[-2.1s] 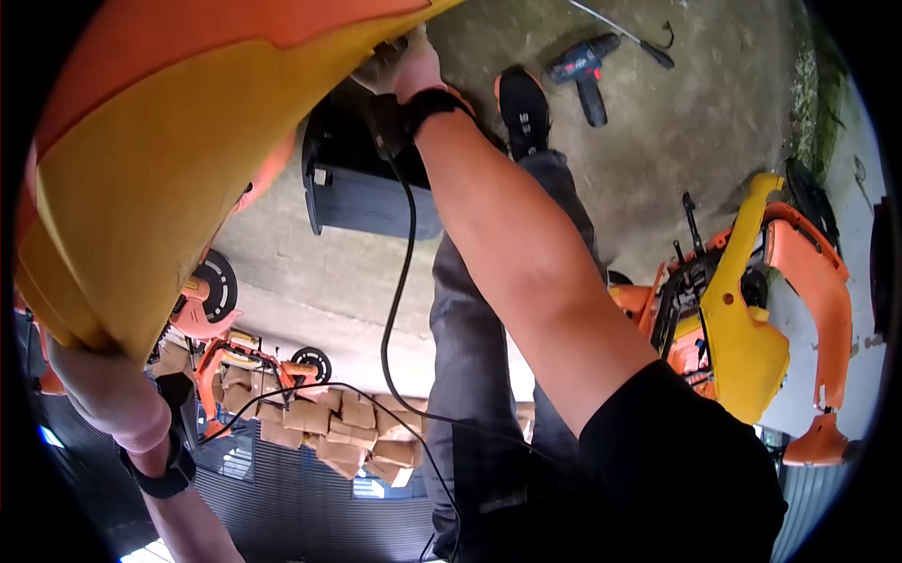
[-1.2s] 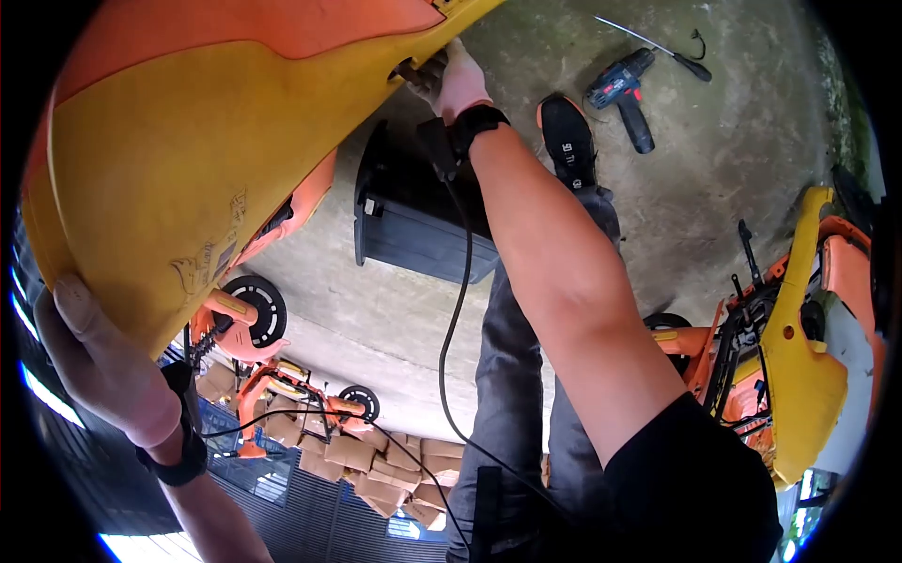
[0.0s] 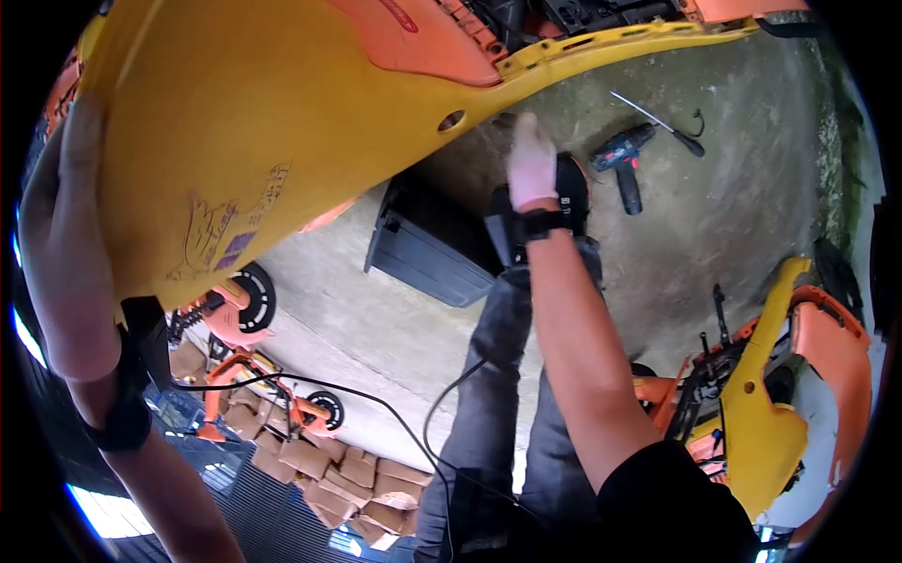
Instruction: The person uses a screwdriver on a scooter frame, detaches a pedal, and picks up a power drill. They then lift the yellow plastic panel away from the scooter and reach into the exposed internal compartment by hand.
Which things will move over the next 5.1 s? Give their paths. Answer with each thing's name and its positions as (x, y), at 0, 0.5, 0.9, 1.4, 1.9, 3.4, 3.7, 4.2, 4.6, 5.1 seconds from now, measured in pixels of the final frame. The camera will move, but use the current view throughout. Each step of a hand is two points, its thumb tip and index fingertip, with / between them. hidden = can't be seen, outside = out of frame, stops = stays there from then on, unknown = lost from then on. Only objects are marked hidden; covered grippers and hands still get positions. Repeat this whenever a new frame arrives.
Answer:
yellow and orange plastic scooter body panel: (254, 120) (247, 131) (209, 147) (215, 180) (282, 101) (313, 101) (292, 114) (292, 99) (282, 107) (243, 125)
right hand: (520, 112)/(514, 116) (558, 71)/(510, 86) (536, 50)/(504, 68) (525, 70)/(522, 81) (668, 214)/(664, 216) outside outside outside outside outside

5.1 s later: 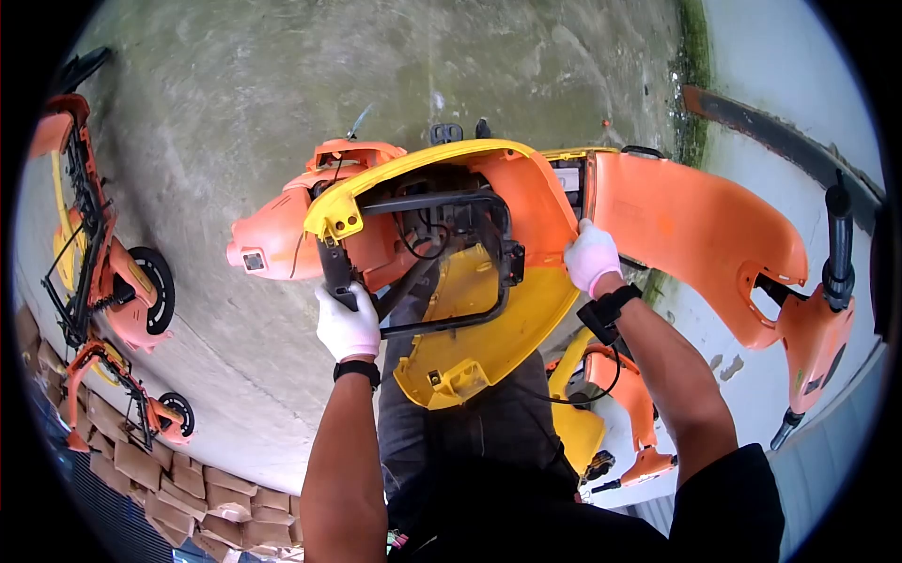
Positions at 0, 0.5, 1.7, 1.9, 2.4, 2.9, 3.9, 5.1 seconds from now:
yellow and orange plastic scooter body panel: (479, 289) (473, 286) (453, 190) (457, 183) (458, 184) (460, 185) (462, 178) (483, 178)
left hand: (350, 280)/(336, 285) (350, 281)/(334, 286) (342, 298)/(319, 280) (353, 273)/(354, 279) (351, 283)/(334, 280) (351, 279)/(341, 279) (348, 291)/(321, 279) (336, 301)/(313, 292)
right hand: (574, 238)/(579, 234) (570, 238)/(578, 234) (544, 189)/(538, 159) (545, 191)/(538, 158) (544, 193)/(537, 158) (541, 204)/(537, 159) (540, 190)/(536, 154) (541, 198)/(536, 162)

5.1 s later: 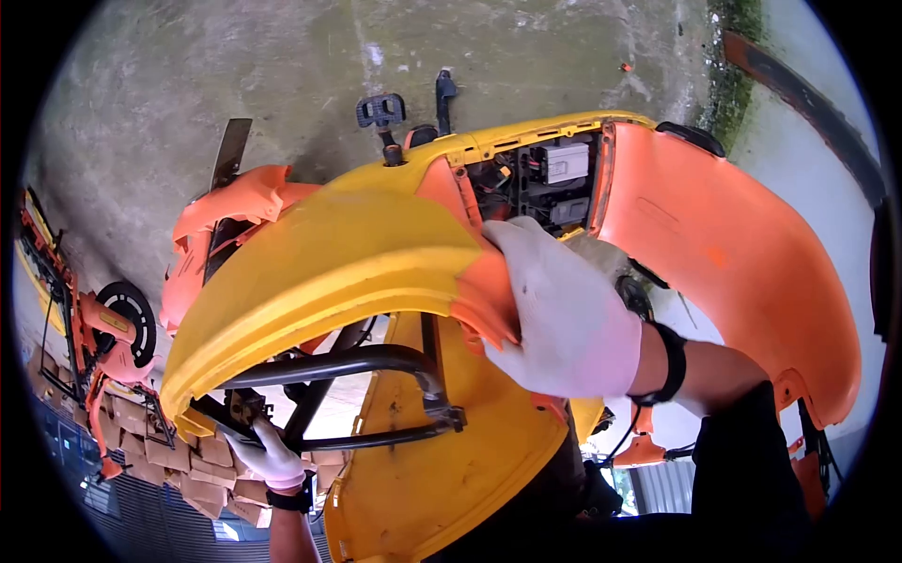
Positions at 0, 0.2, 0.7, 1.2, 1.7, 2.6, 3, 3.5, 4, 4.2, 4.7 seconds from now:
yellow and orange plastic scooter body panel: (388, 274) (424, 280) (393, 269) (399, 279) (380, 289) (417, 270) (420, 272) (419, 259) (419, 258) (433, 272) (477, 282)
right hand: (498, 319)/(496, 232) (605, 153)/(563, 163) (542, 137)/(541, 123) (536, 99)/(533, 93) (549, 91)/(545, 87) (564, 226)/(556, 234) (518, 253)/(531, 250) (537, 255)/(535, 250) (548, 262)/(553, 256) (550, 263)/(552, 258) (589, 223)/(599, 222)

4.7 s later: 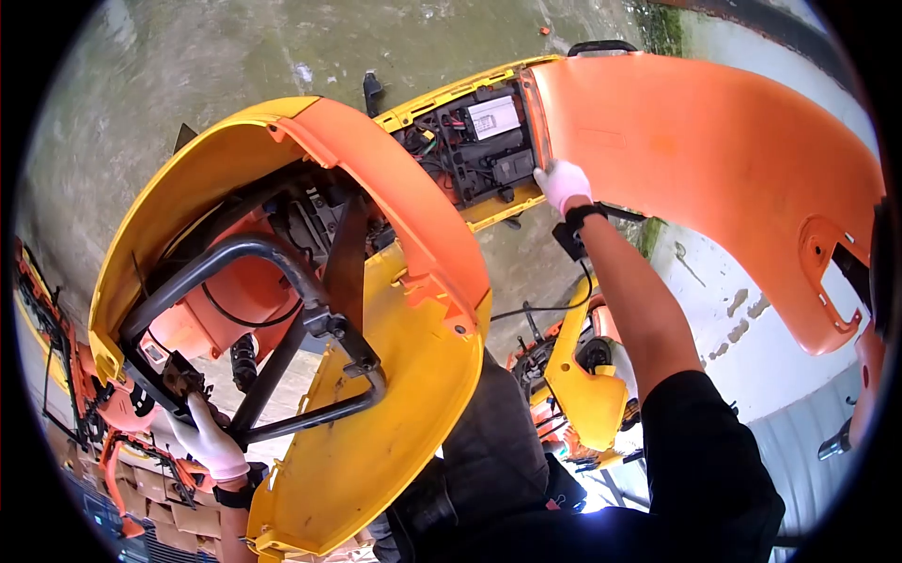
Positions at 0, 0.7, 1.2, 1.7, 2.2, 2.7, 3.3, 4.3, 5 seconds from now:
yellow and orange plastic scooter body panel: (388, 211) (306, 213) stops
right hand: (533, 169)/(547, 169) (456, 104)/(479, 117) (459, 106)/(484, 122) unknown

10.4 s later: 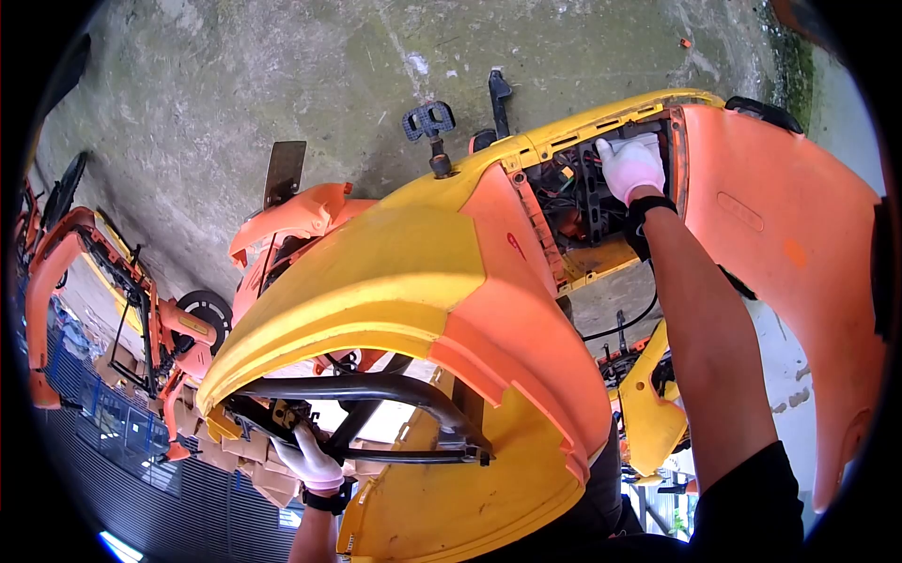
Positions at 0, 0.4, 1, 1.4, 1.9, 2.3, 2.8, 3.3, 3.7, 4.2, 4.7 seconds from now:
black pedal with crank arm: (427, 121) (427, 121) (427, 121) (427, 121) (427, 121) (427, 121) (423, 120) (476, 129) (490, 144) (476, 143) (439, 160)

